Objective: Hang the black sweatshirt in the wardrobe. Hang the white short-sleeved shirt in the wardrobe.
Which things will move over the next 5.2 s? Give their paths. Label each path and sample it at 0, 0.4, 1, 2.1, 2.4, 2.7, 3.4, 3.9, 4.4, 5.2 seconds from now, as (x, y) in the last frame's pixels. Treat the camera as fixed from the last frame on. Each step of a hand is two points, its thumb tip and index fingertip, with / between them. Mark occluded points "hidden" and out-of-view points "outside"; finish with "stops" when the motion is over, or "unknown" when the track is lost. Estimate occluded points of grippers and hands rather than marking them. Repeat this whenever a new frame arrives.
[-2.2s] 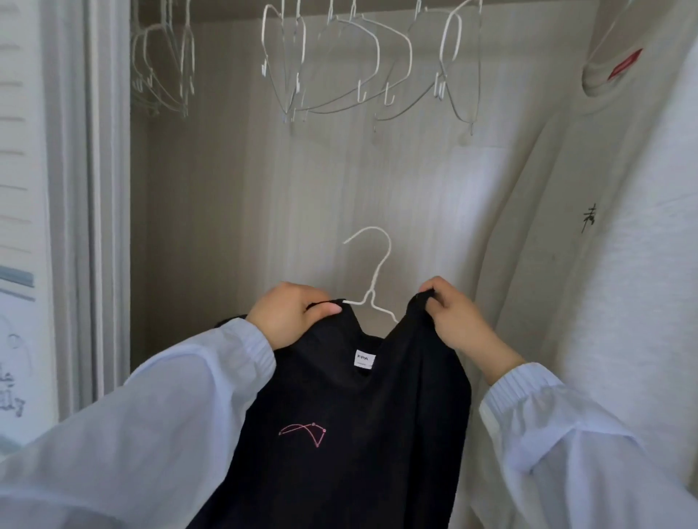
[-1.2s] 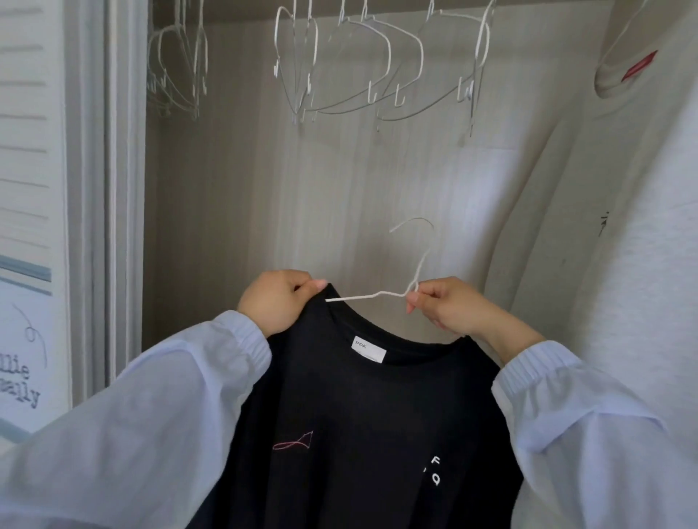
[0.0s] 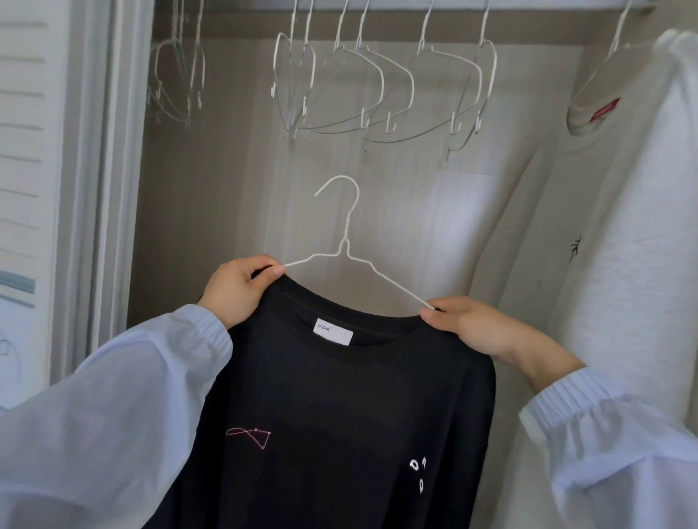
black sweatshirt: (344, 431) (449, 369) (561, 281) (542, 270) (561, 259) (525, 292) hidden hidden hidden hidden
white wire hanger: (345, 249) (449, 248) (568, 59) (578, 61) stops
left hand: (281, 265)/(287, 278) (378, 268)/(377, 252) (417, 243)/(423, 252) (458, 226)/(457, 238) (612, 261)/(576, 224) (530, 307)/(536, 306) unknown
right hand: (416, 309)/(421, 335) (502, 277)/(501, 292) (618, 63)/(612, 81) (608, 118)/(606, 127) (560, 191)/(567, 194) (560, 241)/(580, 213) unknown

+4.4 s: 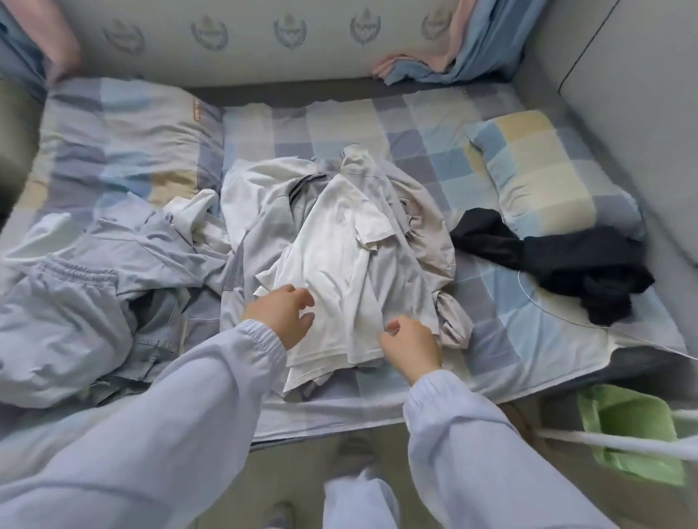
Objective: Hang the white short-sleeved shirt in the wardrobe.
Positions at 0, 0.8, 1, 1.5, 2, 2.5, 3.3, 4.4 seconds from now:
white short-sleeved shirt with red script: (333, 273) (328, 272) (334, 258) (345, 271) (353, 294) (351, 237) hidden hidden
left hand: (312, 309)/(312, 300) (296, 267)/(292, 262) (308, 257)/(292, 248) (340, 282)/(352, 275) (345, 245)/(346, 236) (345, 173)/(341, 174) unknown
right hand: (390, 335)/(385, 330) (360, 261)/(363, 267) (357, 258)/(355, 253) (383, 259)/(383, 260) (373, 248)/(369, 248) (424, 193)/(417, 190) unknown

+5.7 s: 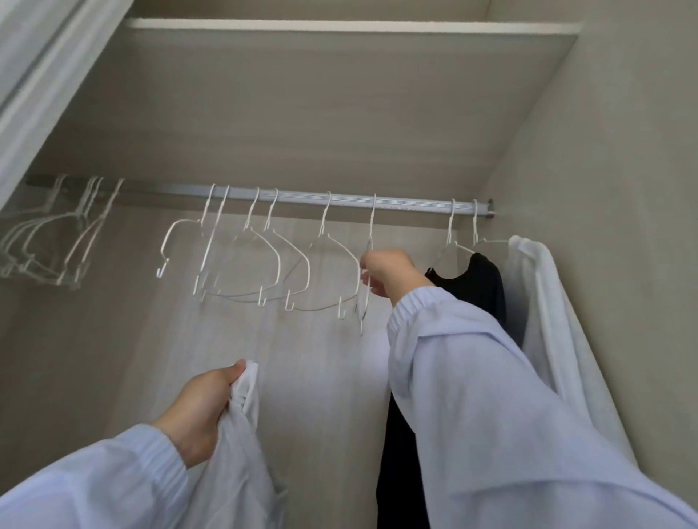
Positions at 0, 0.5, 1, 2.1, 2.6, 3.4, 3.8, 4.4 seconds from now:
white short-sleeved shirt with red script: (234, 469) hidden hidden outside outside outside outside outside
white wire hanger: (368, 273) hidden hidden outside outside outside outside outside

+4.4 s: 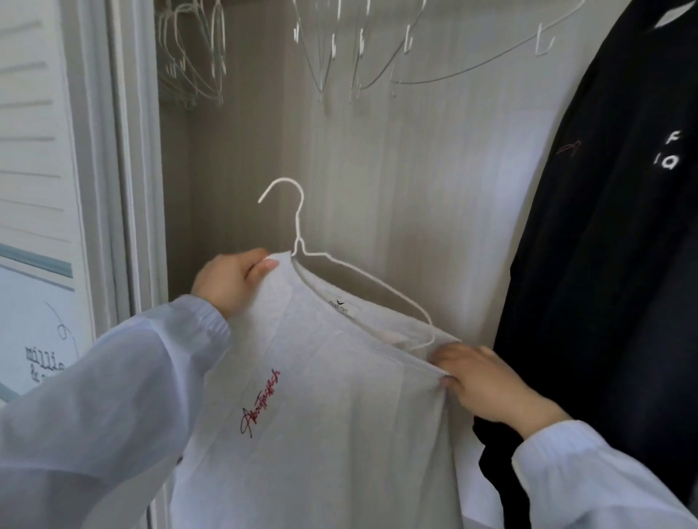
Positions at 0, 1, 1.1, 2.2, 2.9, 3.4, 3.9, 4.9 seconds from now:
white short-sleeved shirt with red script: (322, 409) (365, 450) (365, 452) (367, 417) (519, 360) (575, 177) (569, 84) (576, 182)
white wire hanger: (300, 267) (396, 299) (394, 301) (363, 254) (500, 218) (601, 19) outside outside
left hand: (278, 256)/(254, 278) (363, 292)/(347, 312) (363, 294)/(344, 314) (299, 266)/(301, 279) (449, 239)/(451, 233) (647, 224)/(640, 167) (588, 102)/(594, 106) (551, 147)/(552, 136)
right hand: (439, 371)/(419, 364) (424, 318)/(398, 309) (405, 301)/(396, 297) (452, 303)/(461, 321) (569, 256)/(563, 272) (650, 60)/(644, 86) outside (581, 156)/(587, 138)

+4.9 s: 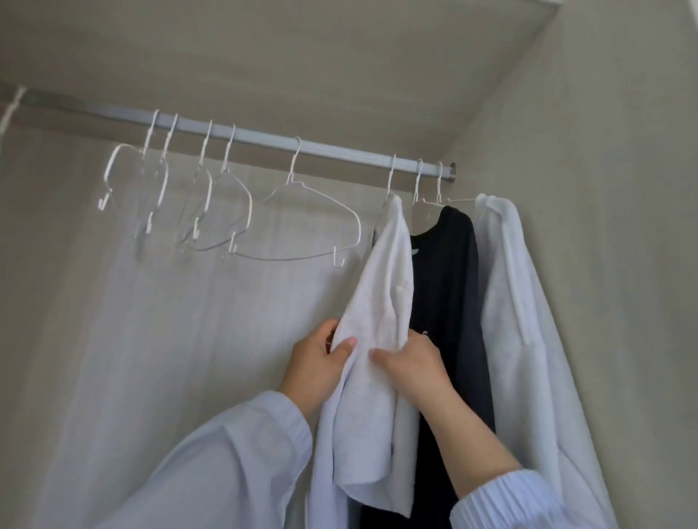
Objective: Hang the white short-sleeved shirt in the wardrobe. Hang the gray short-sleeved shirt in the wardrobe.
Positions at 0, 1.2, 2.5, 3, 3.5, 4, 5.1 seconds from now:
white short-sleeved shirt with red script: (371, 371) (382, 387) outside stops
left hand: (351, 335)/(351, 324) (381, 476)/(377, 490) unknown
right hand: (372, 346)/(374, 330) (391, 504)/(392, 423) unknown

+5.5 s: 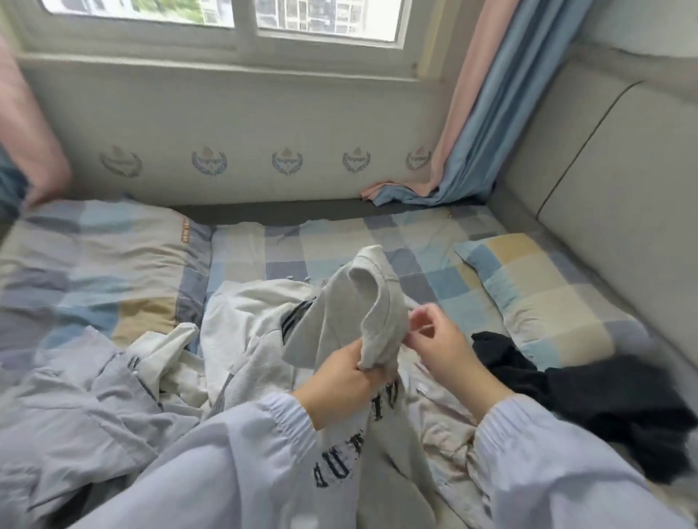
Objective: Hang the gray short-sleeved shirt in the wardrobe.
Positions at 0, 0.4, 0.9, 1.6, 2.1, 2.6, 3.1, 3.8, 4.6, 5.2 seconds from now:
gray HUANQIU short-sleeved shirt: (360, 404) (398, 462) (527, 415) (650, 474) outside hidden hidden hidden hidden hidden
left hand: (398, 366)/(398, 355) (430, 368)/(496, 352) (348, 389)/(343, 331) (513, 285)/(419, 263) (568, 36)/(546, 34) unknown
right hand: (393, 331)/(396, 321) (491, 308)/(437, 256) outside outside unknown

